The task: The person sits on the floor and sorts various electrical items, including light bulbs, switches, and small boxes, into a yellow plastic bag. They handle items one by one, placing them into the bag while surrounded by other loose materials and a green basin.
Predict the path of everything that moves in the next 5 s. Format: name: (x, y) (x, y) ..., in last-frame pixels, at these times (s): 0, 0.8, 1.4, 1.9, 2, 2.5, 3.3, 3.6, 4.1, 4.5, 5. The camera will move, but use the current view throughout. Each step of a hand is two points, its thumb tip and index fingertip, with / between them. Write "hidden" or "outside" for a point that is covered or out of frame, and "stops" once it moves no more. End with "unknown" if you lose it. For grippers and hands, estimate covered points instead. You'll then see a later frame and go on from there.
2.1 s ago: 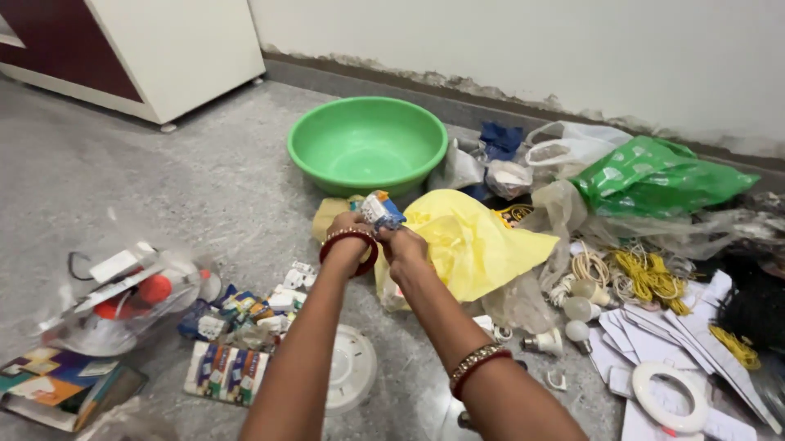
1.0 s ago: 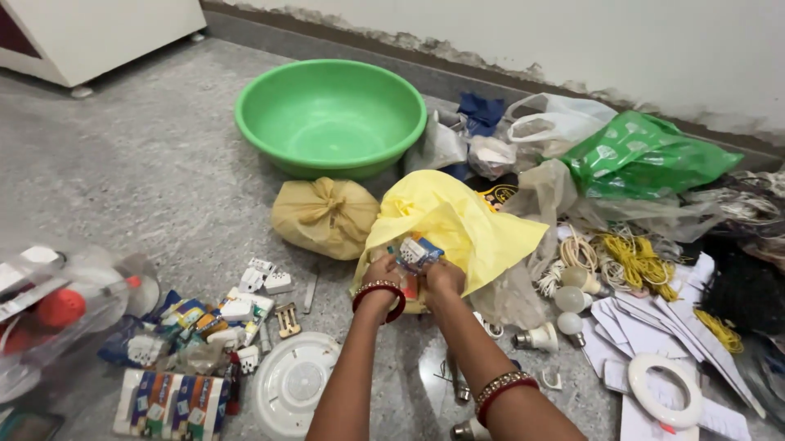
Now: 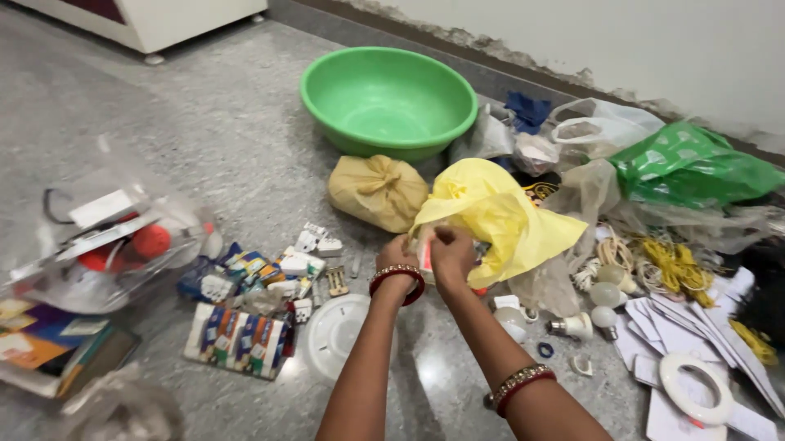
multicolored pack of switch boxes: (237, 341) (237, 341) (235, 307) (348, 226) (365, 221) (385, 218) (425, 225) (449, 233) (475, 252) (476, 236) (464, 226)
left hand: (410, 252)/(409, 238) (282, 306)/(269, 296) (279, 294)/(266, 282) (362, 255)/(357, 234) (376, 252)/(370, 230) (390, 248)/(387, 227) (429, 261)/(423, 236) (455, 270)/(449, 243) (471, 274)/(469, 258) (464, 265)/(463, 245) (460, 262)/(461, 238)
right hand: (436, 237)/(439, 229) (293, 316)/(293, 310) (301, 304)/(294, 303) (386, 251)/(384, 247) (400, 246)/(404, 243) (415, 242)/(417, 240) (447, 251)/(448, 249) (469, 259)/(469, 257) (497, 273)/(499, 272) (491, 248)/(489, 248) (491, 236)/(498, 234)

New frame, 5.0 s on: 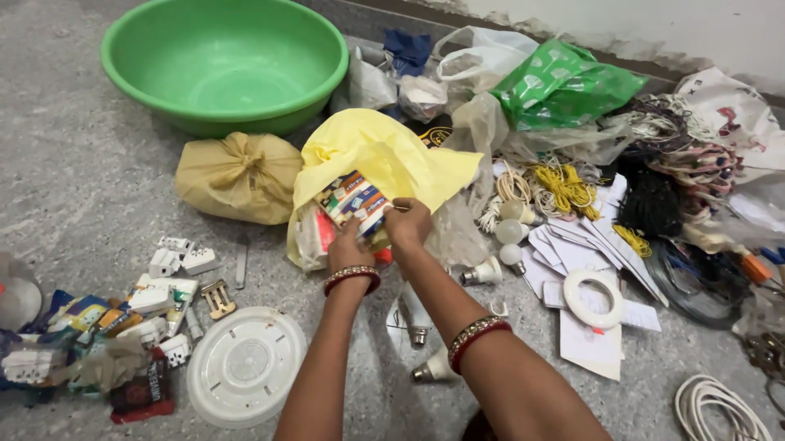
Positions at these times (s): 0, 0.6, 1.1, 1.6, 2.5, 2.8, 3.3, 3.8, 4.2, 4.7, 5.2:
multicolored pack of switch boxes: (355, 205) (364, 206) (365, 199) (387, 211) stops
white electrical switch: (145, 331) (145, 331) (145, 331) (145, 331) (145, 331) (147, 329) (151, 325) (148, 294) (225, 240) (354, 213) (365, 221)
yellow plastic bag: (377, 178) (383, 179) (390, 177) (397, 189) stops
left hand: (361, 244)/(357, 217) (369, 253)/(360, 223) (369, 199)/(374, 195) (408, 244)/(414, 216) (254, 269)/(235, 249) (161, 335)/(134, 322) (122, 353)/(97, 341) (128, 337)/(106, 319) (231, 271)/(218, 250) (345, 244)/(345, 216) (367, 250)/(369, 228)
right hand: (387, 208)/(396, 204) (410, 211)/(444, 231) (423, 177)/(409, 195) (455, 196)/(446, 209) (269, 241)/(275, 228) (190, 307)/(196, 294) (161, 335)/(175, 319) (161, 307)/(174, 286) (231, 258)/(245, 238) (356, 226)/(372, 216) (370, 230)/(382, 225)

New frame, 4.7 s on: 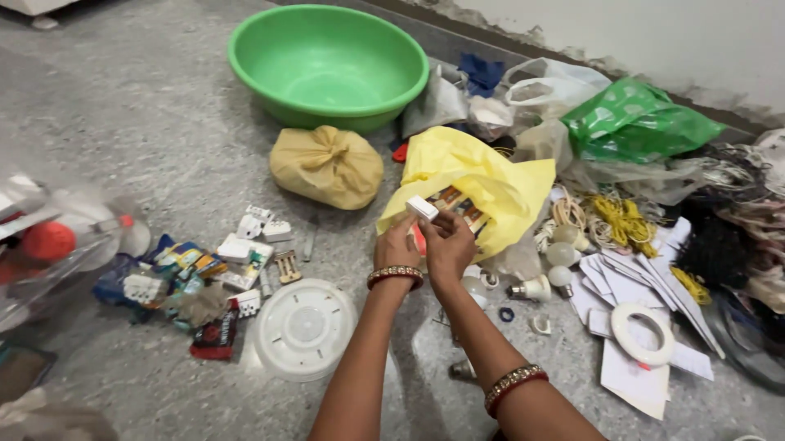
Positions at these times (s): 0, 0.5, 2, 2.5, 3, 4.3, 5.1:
white electrical switch: (234, 250) (234, 250) (234, 250) (234, 250) (231, 245) (315, 203) (441, 201)
left hand: (410, 235)/(414, 210) (427, 245)/(431, 225) (331, 236)/(328, 218) (263, 254)/(246, 247) (247, 264)/(238, 255) (310, 240)/(308, 209) (425, 232)/(429, 206)
right hand: (423, 220)/(438, 214) (433, 226)/(444, 224) (339, 218)/(349, 215) (257, 252)/(266, 234) (241, 264)/(246, 241) (320, 214)/(326, 205) (442, 211)/(455, 202)

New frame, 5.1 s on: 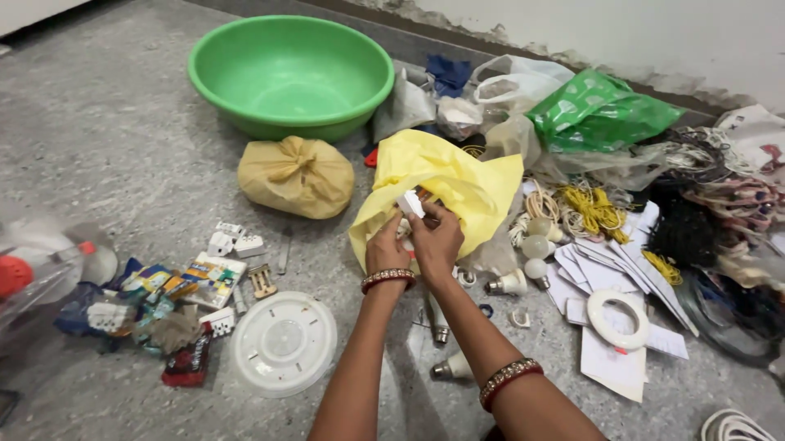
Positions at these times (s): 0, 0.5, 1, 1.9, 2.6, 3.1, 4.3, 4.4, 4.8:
white electrical socket: (249, 245) (249, 245) (249, 245) (249, 245) (249, 245) (251, 243) (277, 221) (286, 218) (342, 213)
left hand: (397, 237)/(399, 210) (416, 240)/(419, 216) (412, 245)/(415, 219) (333, 244)/(335, 222) (264, 260)/(258, 249) (256, 264)/(254, 252) (284, 255)/(280, 227) (293, 255)/(290, 226) (344, 246)/(343, 219)
right hand: (412, 215)/(425, 205) (425, 220)/(437, 212) (421, 224)/(433, 215) (338, 223)/(344, 217) (259, 253)/(266, 237) (253, 254)/(255, 231) (284, 231)/(287, 212) (293, 229)/(299, 211) (347, 225)/(353, 207)

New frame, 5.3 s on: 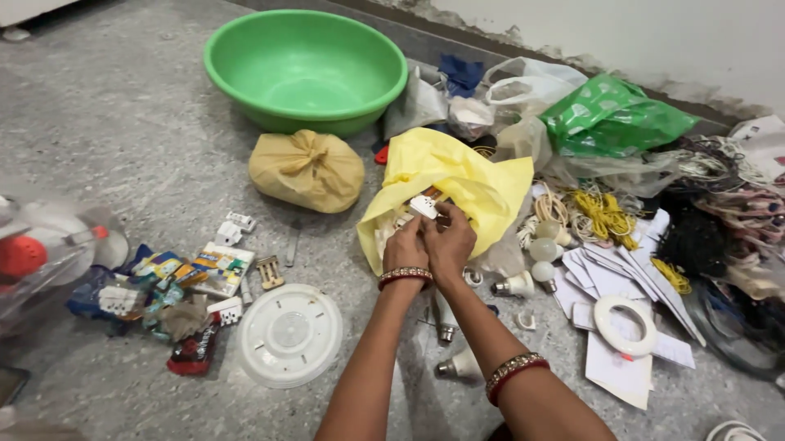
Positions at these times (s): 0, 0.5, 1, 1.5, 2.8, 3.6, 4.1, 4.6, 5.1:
white electrical socket: (424, 207) (443, 202) (444, 204) hidden (439, 206) stops
white electrical socket: (228, 233) (228, 233) (228, 233) (228, 233) (225, 226) (230, 229) (234, 214) (298, 200) (393, 199)
left hand: (421, 231)/(424, 213) (435, 235)/(439, 211) (433, 236)/(434, 214) (409, 231)/(410, 210) (235, 244)/(215, 228) (242, 252)/(221, 230) (243, 246)/(215, 214) (299, 233)/(278, 202) (389, 227)/(378, 198)
right hand: (426, 217)/(439, 206) (446, 211)/(458, 207) (446, 211)/(460, 208) (421, 208)/(427, 206) (231, 232)/(239, 221) (225, 233)/(236, 225) (238, 219)/(252, 219) (302, 207)/(314, 204) (397, 208)/(410, 203)

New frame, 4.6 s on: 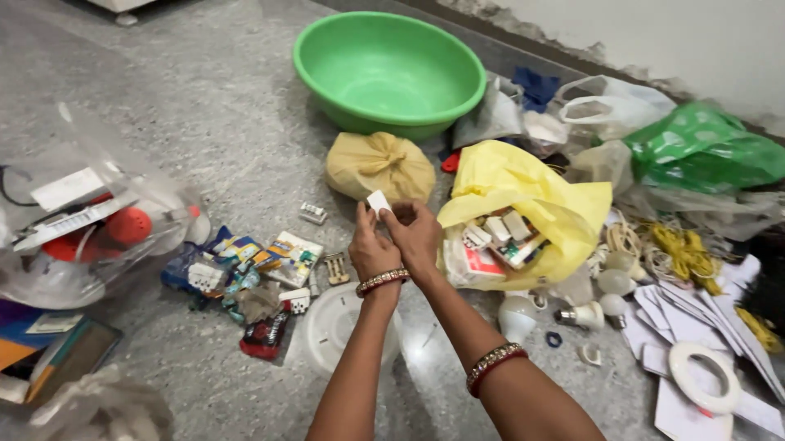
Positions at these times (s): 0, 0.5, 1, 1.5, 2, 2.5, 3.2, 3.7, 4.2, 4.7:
white electrical socket: (379, 202) (474, 213) (528, 217) (522, 208) (497, 215) hidden hidden hidden hidden hidden
left hand: (376, 235)/(361, 202) (466, 240)/(458, 209) (509, 243)/(509, 209) (502, 227)/(503, 195) (489, 222)/(487, 196) (480, 228)/(477, 206) (479, 231)/(479, 210) (443, 229)/(444, 206) (380, 223)/(379, 207) (345, 222)/(339, 218)
right hand: (385, 210)/(394, 208) (479, 222)/(491, 219) (532, 223)/(544, 216) (528, 218)/(537, 205) (500, 222)/(504, 207) (494, 227)/(494, 207) (489, 226)/(490, 211) (453, 221)/(454, 207) (384, 219)/(385, 206) (344, 222)/(346, 208)

